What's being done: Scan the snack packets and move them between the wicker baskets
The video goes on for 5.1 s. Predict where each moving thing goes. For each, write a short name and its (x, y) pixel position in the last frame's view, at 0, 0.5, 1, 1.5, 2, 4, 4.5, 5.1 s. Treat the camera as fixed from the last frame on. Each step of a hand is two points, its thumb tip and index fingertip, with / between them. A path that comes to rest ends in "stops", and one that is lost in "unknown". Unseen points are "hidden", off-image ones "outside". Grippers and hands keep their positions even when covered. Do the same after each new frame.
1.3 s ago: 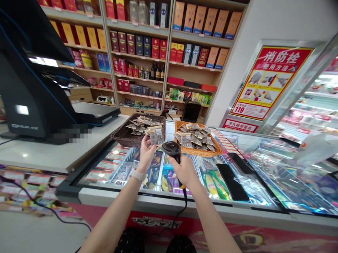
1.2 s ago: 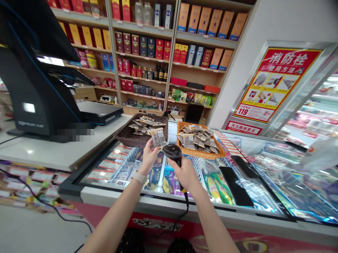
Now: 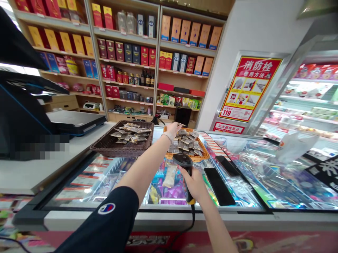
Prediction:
black barcode scanner: (184, 165) (167, 164) (155, 167) (159, 170) (160, 176) (172, 169) (154, 173) (159, 172)
clear snack packet: hidden hidden (140, 138) (135, 136) (143, 159) hidden hidden hidden
clear snack packet: hidden hidden hidden hidden hidden hidden (123, 133) (131, 128)
left hand: (181, 122)/(178, 121) (141, 136)/(138, 134) (140, 135)/(136, 135) (132, 130)/(130, 132) (138, 150)/(136, 154) (154, 132)/(154, 132) (124, 138)/(121, 132) (127, 130)/(120, 128)
right hand: (179, 165)/(181, 174) (163, 169)/(163, 173) (151, 175)/(152, 179) (153, 176)/(155, 180) (154, 181)/(156, 186) (167, 174)/(167, 180) (149, 180)/(150, 185) (153, 181)/(154, 185)

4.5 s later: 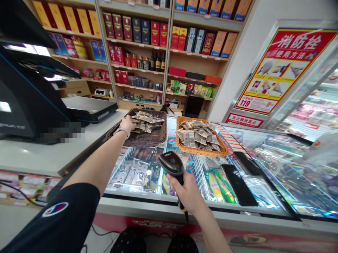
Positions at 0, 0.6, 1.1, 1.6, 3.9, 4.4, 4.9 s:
black barcode scanner: (173, 167) (179, 168) (189, 175) (184, 177) (165, 177) (164, 166) (173, 157)
clear snack packet: (135, 122) (145, 117) (163, 149) (164, 151) hidden hidden hidden
left hand: (137, 127)/(133, 120) (141, 119)/(134, 117) (171, 159)/(166, 151) (167, 155)/(165, 150) unknown
right hand: (168, 175)/(169, 179) (173, 177)/(173, 179) (184, 183)/(182, 185) (179, 183)/(178, 188) (160, 186)/(159, 188) (158, 174)/(158, 177) (168, 163)/(168, 168)

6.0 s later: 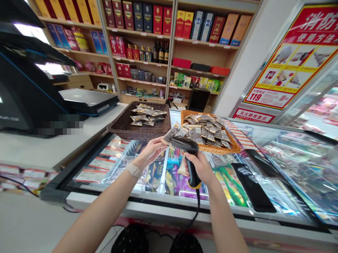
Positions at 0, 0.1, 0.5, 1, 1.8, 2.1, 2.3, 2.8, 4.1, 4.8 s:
black barcode scanner: (188, 150) (188, 151) (187, 153) (188, 160) (187, 160) (187, 160) (188, 161) (193, 154) (201, 152) (189, 137)
clear snack packet: (174, 134) (174, 136) (173, 137) (164, 132) (163, 132) (163, 132) (163, 132) (169, 130) (193, 128) hidden
left hand: (169, 145)/(169, 140) (170, 146)/(169, 143) (171, 150)/(172, 137) (167, 144)/(163, 132) (166, 143)/(162, 132) (166, 143)/(162, 132) (166, 143)/(162, 132) (170, 136)/(163, 136) (193, 137)/(195, 130) (141, 117)/(138, 116)
right hand: (183, 152)/(185, 163) (183, 153)/(185, 162) (183, 155)/(185, 165) (184, 167)/(184, 170) (180, 169)/(183, 166) (180, 169)/(182, 168) (180, 170)/(181, 169) (188, 159)/(187, 159) (196, 157)/(192, 156) (182, 141)/(185, 143)

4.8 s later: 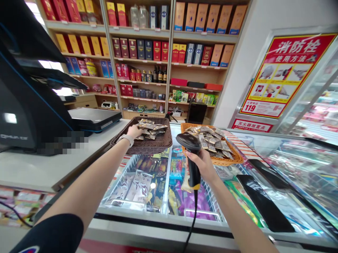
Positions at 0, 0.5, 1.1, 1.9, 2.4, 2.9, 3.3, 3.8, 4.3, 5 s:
black barcode scanner: (191, 148) (195, 155) (192, 161) (183, 170) (184, 170) (184, 168) (184, 167) (185, 177) stops
clear snack packet: hidden (147, 132) (163, 136) (167, 142) (163, 140) (170, 145) (170, 146) (162, 142) (162, 143) (166, 147)
left hand: (144, 132)/(140, 130) (149, 128)/(144, 128) (162, 145)/(158, 136) (162, 147)/(154, 148) (163, 151)/(164, 142) (167, 153)/(162, 152) (171, 156)/(172, 147) (163, 147)/(162, 141) (163, 147)/(162, 141) (167, 149)/(165, 143)
right hand: (185, 152)/(187, 154) (190, 160)/(190, 162) (185, 167)/(187, 168) (175, 178)/(181, 181) (176, 178)/(179, 180) (178, 176)/(178, 180) (178, 175)/(179, 179) (175, 185)/(181, 188) stops

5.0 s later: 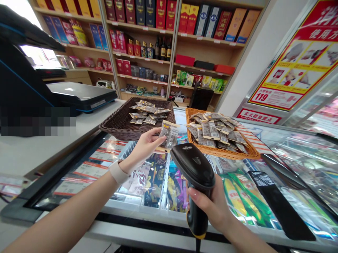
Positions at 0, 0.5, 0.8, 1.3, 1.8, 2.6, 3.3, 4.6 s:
black barcode scanner: (195, 174) (212, 172) (220, 167) (220, 166) (194, 160) (184, 164) (191, 166) (183, 174)
clear snack packet: (168, 135) (195, 123) (209, 120) (211, 118) hidden hidden hidden hidden
clear snack packet: hidden hidden hidden hidden hidden (139, 115) (154, 128) (154, 144)
left hand: (170, 137)/(167, 130) (197, 123)/(192, 117) (212, 124)/(209, 120) (210, 122)/(205, 117) (158, 110)/(156, 110) (146, 113)/(141, 108) (154, 130)/(156, 129) (152, 131)/(155, 134)
right hand: (183, 188)/(189, 188) (202, 186)/(195, 188) (210, 179)/(202, 178) (209, 177)/(203, 175) (196, 174)/(184, 180) (188, 173)/(175, 184) (186, 174)/(187, 181) (177, 182)/(179, 185)

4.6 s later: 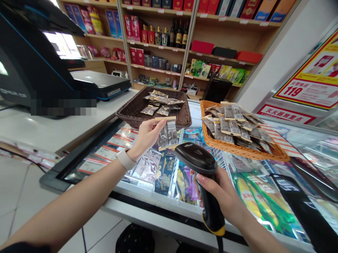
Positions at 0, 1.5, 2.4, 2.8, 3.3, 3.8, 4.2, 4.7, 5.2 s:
black barcode scanner: (200, 167) (263, 162) (225, 156) (225, 159) (210, 158) (199, 163) (200, 163) (201, 163) (222, 161)
clear snack packet: hidden hidden hidden (156, 89) (175, 124) (172, 128) (172, 128) (172, 127) (214, 89)
right hand: (194, 174)/(193, 178) (274, 172)/(235, 158) (225, 166)/(211, 173) (223, 169)/(211, 173) (204, 165)/(205, 172) (192, 169)/(193, 173) (194, 169)/(197, 177) (194, 168)/(196, 175) (219, 171)/(211, 179)

